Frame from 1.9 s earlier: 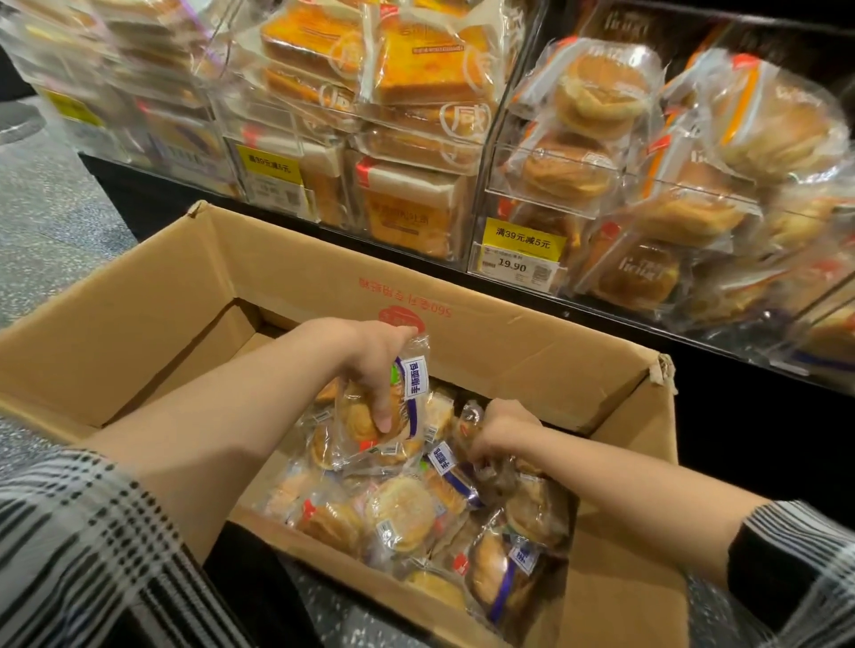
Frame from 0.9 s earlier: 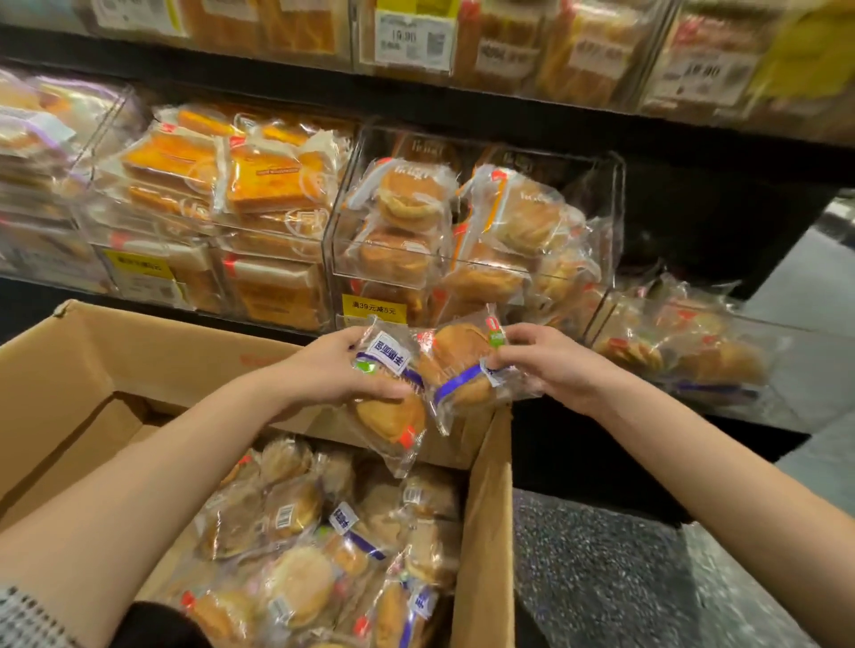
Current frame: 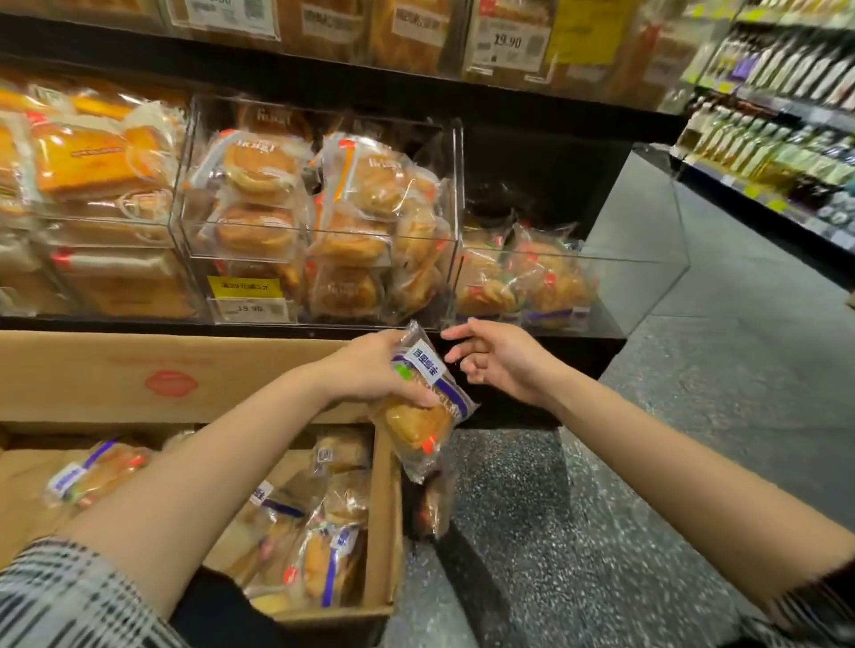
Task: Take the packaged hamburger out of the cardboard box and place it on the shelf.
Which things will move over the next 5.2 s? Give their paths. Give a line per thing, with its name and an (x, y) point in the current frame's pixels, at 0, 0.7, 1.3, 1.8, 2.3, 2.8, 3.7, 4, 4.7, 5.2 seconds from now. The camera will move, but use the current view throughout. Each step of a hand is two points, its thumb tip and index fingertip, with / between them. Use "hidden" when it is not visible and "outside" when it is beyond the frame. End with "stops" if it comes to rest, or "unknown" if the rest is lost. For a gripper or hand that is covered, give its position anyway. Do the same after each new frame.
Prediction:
packaged bun with blue stripe: (421, 408) (403, 386) (399, 377) (517, 246) (524, 194) (536, 210) (546, 202) (548, 193) (645, 194) (631, 246)
packaged bun with blue stripe: (433, 505) (405, 506) (466, 449) (585, 334) (670, 169) (619, 222) (590, 243) stops
left hand: (442, 408)/(426, 355) (418, 367)/(395, 359) (415, 360)/(379, 344) (512, 245)/(475, 214) (532, 182)/(485, 187) (540, 199)/(495, 196) (530, 196)/(505, 189) (549, 191)/(516, 180) (535, 223)/(513, 221) (529, 235)/(500, 217)
right hand: (466, 323)/(441, 342) (398, 537)/(401, 470) (472, 452)/(458, 445) (576, 324)/(558, 335) (674, 200)/(676, 175) (621, 218)/(592, 218) (595, 201)/(574, 173) (569, 201)/(556, 172) (632, 187)/(651, 164) (618, 227)/(624, 226)

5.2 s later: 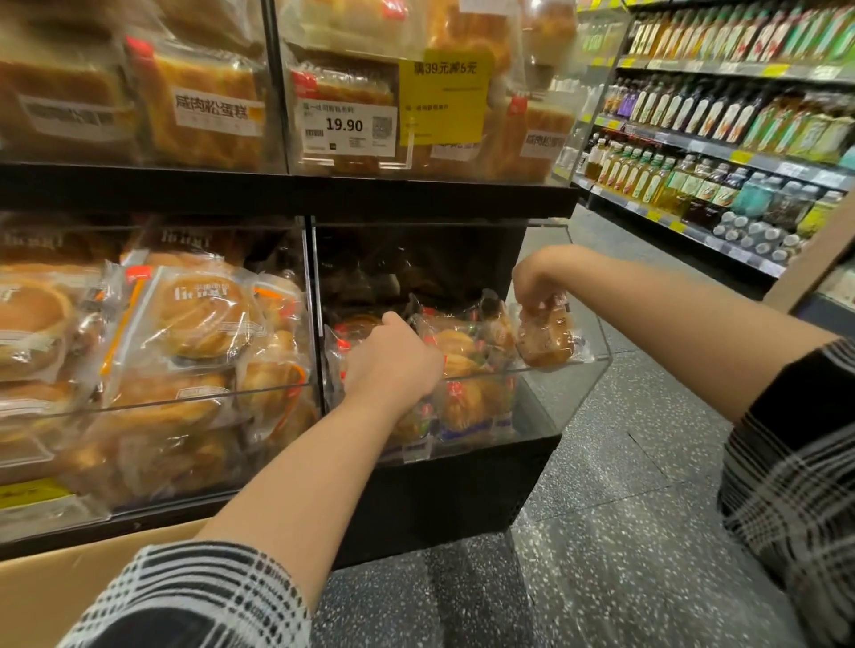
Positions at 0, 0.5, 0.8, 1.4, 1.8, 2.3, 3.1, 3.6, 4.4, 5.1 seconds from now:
packaged bun with blue stripe: (545, 337) (537, 385) stops
packaged bun with blue stripe: hidden hidden hidden hidden hidden hidden outside outside outside (157, 508)
packaged bun with blue stripe: outside outside outside outside outside outside outside outside outside (342, 505)
left hand: (423, 340)/(387, 317) (425, 339)/(390, 315) (442, 322)/(413, 300) outside/(100, 638) outside outside outside outside outside (174, 563)/(136, 475)
right hand: (528, 312)/(535, 306) (520, 343)/(526, 349) (542, 316)/(531, 306) (206, 451)/(181, 466) outside outside outside outside outside (385, 516)/(373, 466)

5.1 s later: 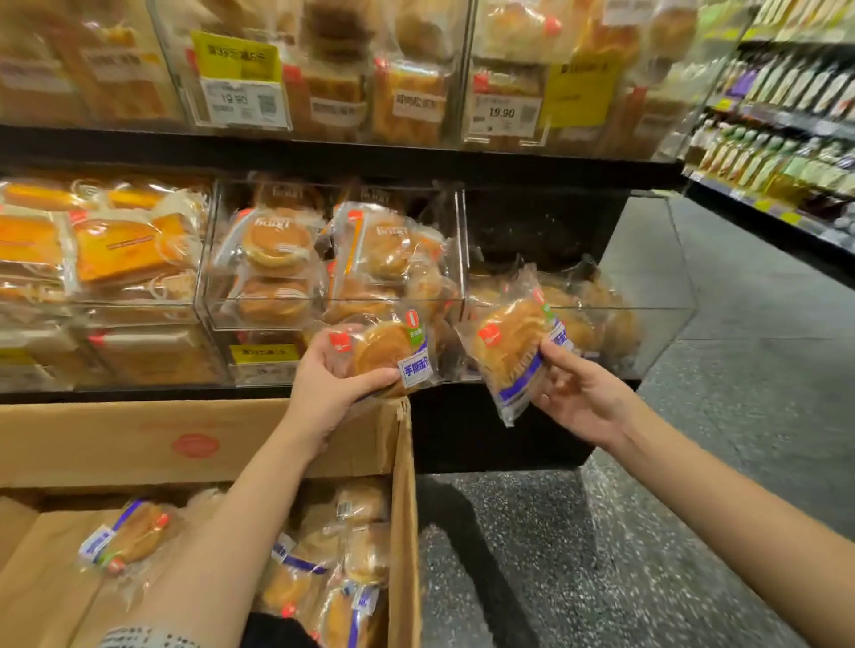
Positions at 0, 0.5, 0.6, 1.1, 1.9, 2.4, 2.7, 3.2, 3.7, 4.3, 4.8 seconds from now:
packaged bun with blue stripe: (383, 353) (445, 262) (439, 257) (440, 261) (446, 268) (446, 269) (448, 267) (532, 251) (552, 248) stops
packaged bun with blue stripe: (514, 345) (566, 248) (549, 255) (513, 221) (509, 242) (501, 249) (497, 248) (490, 244) stops
left hand: (398, 381)/(367, 335) (466, 270)/(410, 242) (456, 260)/(413, 244) (453, 251)/(412, 238) (456, 256)/(411, 233) (456, 255)/(410, 233) (455, 252)/(414, 231) (471, 264)/(461, 241) (480, 292)/(482, 254) (481, 294)/(475, 253) (389, 309)/(397, 290)
right hand: (544, 349)/(518, 343) (569, 262)/(573, 267) (556, 263)/(561, 270) (499, 229)/(523, 251) (522, 262)/(533, 248) (507, 266)/(526, 250) (519, 212)/(513, 221) (537, 256)/(553, 236) (556, 246)/(577, 238) (570, 242)/(591, 221) (432, 304)/(415, 302)

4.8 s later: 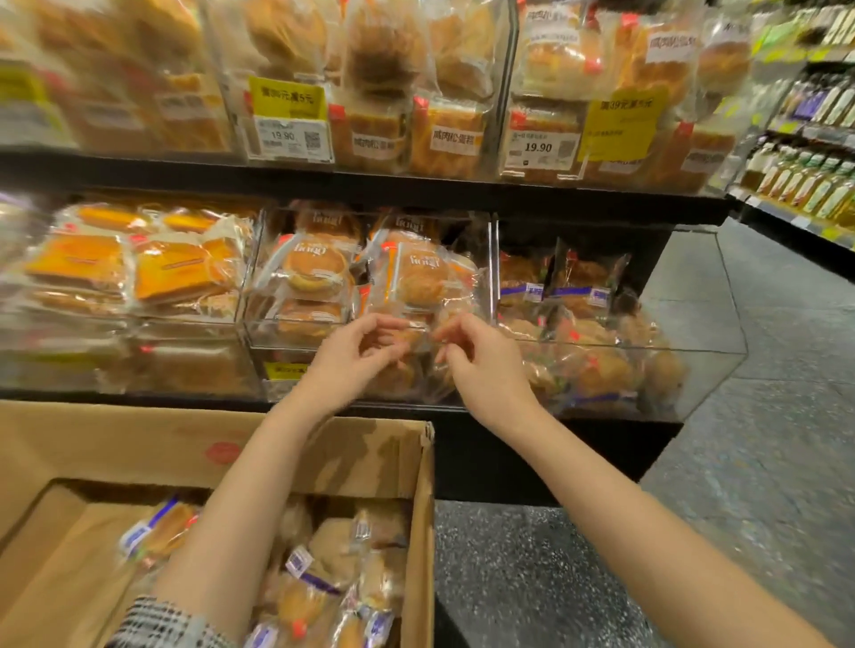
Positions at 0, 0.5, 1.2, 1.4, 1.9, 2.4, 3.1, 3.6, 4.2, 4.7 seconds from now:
packaged bun with blue stripe: hidden (248, 571) (248, 571) (240, 579) (259, 534) (207, 577) (249, 475) (322, 340) (385, 288) (427, 304)
packaged bun with blue stripe: (306, 591) (306, 591) (306, 591) (306, 591) (306, 591) (290, 598) (300, 538) (410, 437) (570, 325) (575, 263)
left hand: (404, 346)/(414, 327) (268, 546)/(274, 508) (172, 584)/(191, 544) (183, 585)/(208, 520) (217, 576)/(217, 530) (196, 594)/(187, 569) (221, 491)/(226, 483) (268, 346)/(308, 354) (379, 318)/(383, 313) (442, 328)/(428, 321)
right hand: (448, 343)/(430, 340) (324, 530)/(322, 520) (266, 599)/(258, 602) (246, 563)/(231, 566) (287, 498)/(270, 498) (265, 601)/(298, 579) (294, 535)/(302, 515) (418, 439)/(421, 406) (608, 348)/(557, 337) (562, 276)/(585, 273)

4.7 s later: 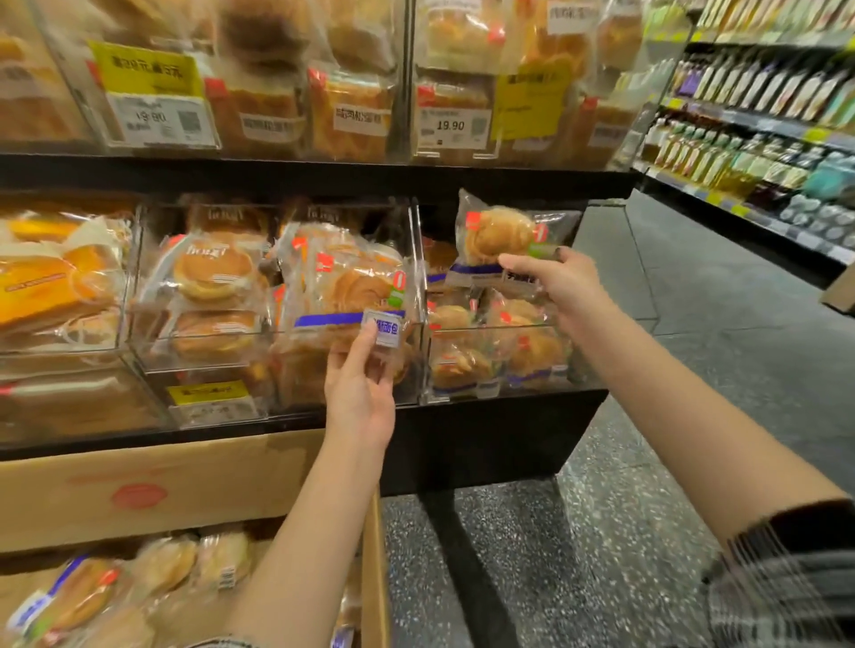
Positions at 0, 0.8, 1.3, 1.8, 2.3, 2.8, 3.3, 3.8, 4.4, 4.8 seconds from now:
packaged bun with blue stripe: (358, 297) (369, 296) (508, 240) (466, 311) (463, 321) (519, 249) (520, 273) (536, 272) stops
packaged bun with blue stripe: (505, 242) (442, 283) (451, 280) (451, 280) (451, 280) (451, 280) (451, 280) (451, 288) (450, 274) (455, 274)
left hand: (373, 322)/(360, 315) (401, 327)/(375, 312) (439, 346)/(417, 311) (411, 351)/(408, 327) (422, 357)/(420, 336) (428, 355)/(425, 326) (430, 344)/(420, 329) (427, 357)/(421, 329) (430, 357)/(421, 326) (404, 422)/(411, 415)
right hand: (494, 257)/(516, 251) (443, 257)/(440, 262) (512, 250)/(519, 243) (467, 310)/(471, 308) (458, 314)/(485, 298) (519, 250)/(549, 244) (513, 278)/(547, 265) (449, 308)/(444, 253) (452, 294)/(449, 244) (439, 272)/(440, 251)

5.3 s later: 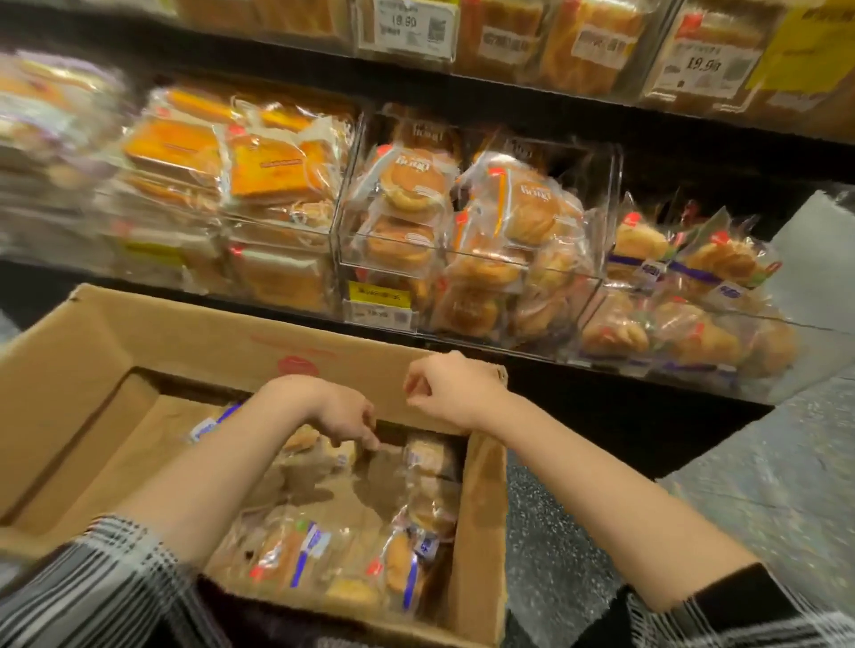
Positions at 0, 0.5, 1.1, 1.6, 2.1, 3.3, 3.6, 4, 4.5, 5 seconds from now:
packaged bun with blue stripe: (433, 505) (419, 519) (374, 490) (317, 459) (297, 446) (291, 444) (343, 357) (465, 290) (553, 291) (551, 303)
packaged bun with blue stripe: (405, 562) (405, 562) (405, 562) (405, 562) (405, 562) (374, 514) (400, 436) (539, 307) (631, 250) (614, 271)
left hand: (381, 443)/(370, 432) (298, 460)/(291, 450) (302, 477)/(307, 413) (315, 456)/(321, 370) (318, 429)/(284, 331) (299, 450)/(300, 392) (348, 365)/(335, 323) (459, 300)/(419, 239) (553, 292)/(495, 224) (554, 303)/(502, 226)
right hand: (409, 393)/(404, 384) (403, 531)/(390, 490) (395, 487)/(354, 462) (348, 462)/(322, 433) (321, 449)/(313, 429) (371, 515)/(367, 486) (398, 467)/(411, 412) (539, 346)/(555, 294) (631, 278)/(660, 226) (599, 282)/(611, 245)

